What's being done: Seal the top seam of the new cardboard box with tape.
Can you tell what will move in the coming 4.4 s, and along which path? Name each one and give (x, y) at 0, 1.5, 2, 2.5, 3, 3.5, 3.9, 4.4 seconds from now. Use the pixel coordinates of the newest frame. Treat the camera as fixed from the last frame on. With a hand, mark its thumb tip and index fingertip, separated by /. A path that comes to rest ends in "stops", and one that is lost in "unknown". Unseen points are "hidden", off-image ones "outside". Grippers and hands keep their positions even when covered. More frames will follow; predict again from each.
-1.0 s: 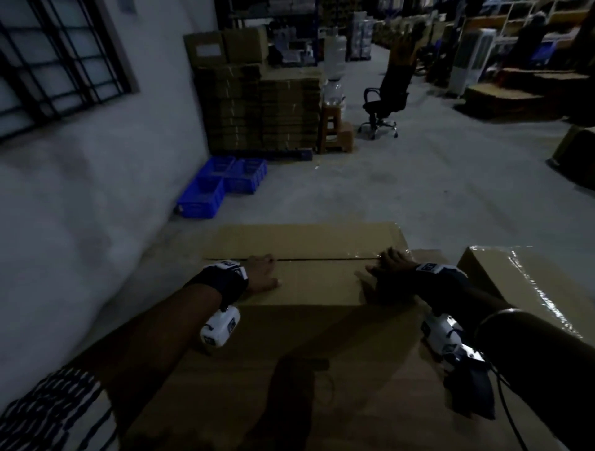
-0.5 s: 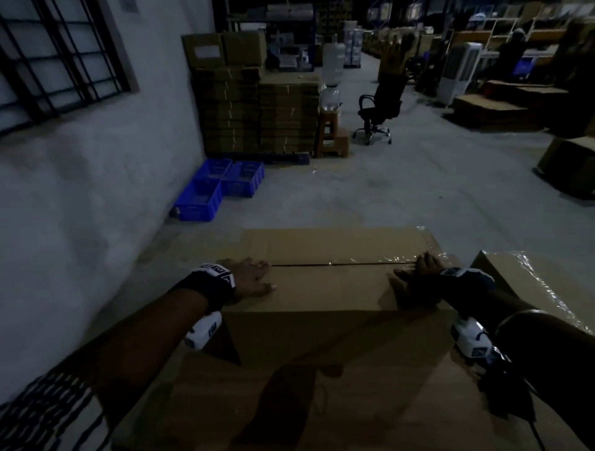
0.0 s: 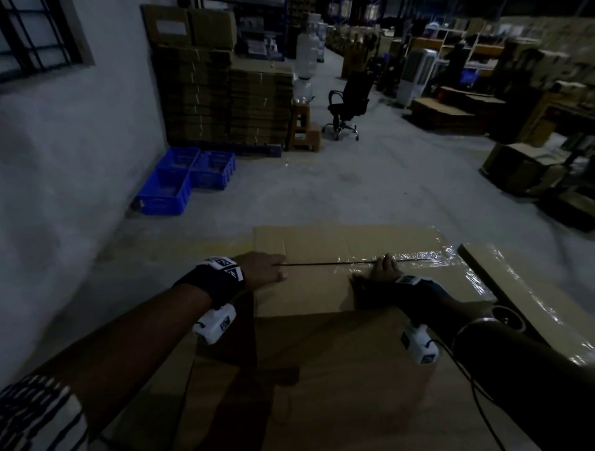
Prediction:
long taped cardboard box: (363, 288) (325, 281) (337, 285) (343, 281) (332, 279) (318, 279) stops
left hand: (285, 277)/(282, 257) (274, 348)/(269, 291) (346, 344)/(318, 311) (347, 330)/(337, 308) (307, 326)/(306, 298) (252, 311)/(250, 294) (253, 309)/(249, 296) (256, 290)/(252, 297)
right hand: (356, 274)/(385, 258) (272, 352)/(284, 282) (361, 354)/(351, 290) (394, 333)/(402, 322) (384, 334)/(391, 326) (377, 336)/(385, 327) (378, 337)/(384, 330) (367, 303)/(380, 322)

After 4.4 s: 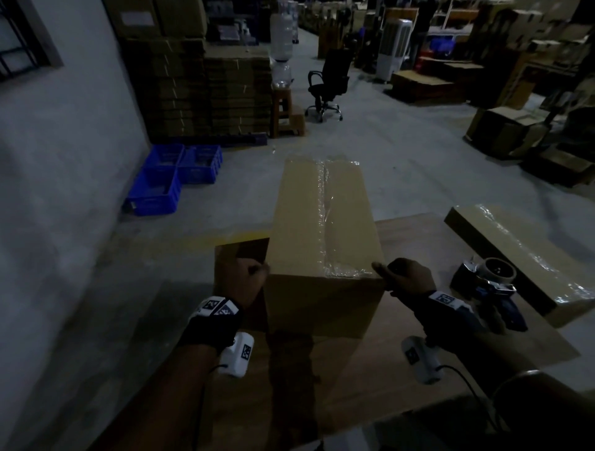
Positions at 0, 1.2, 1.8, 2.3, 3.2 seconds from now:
long taped cardboard box: (324, 244) (440, 213) outside outside outside
left hand: (267, 262)/(264, 270) (414, 219)/(382, 215) (583, 199)/(538, 203) outside/(577, 206) outside
right hand: (371, 262)/(385, 279) (481, 223)/(483, 235) outside outside outside

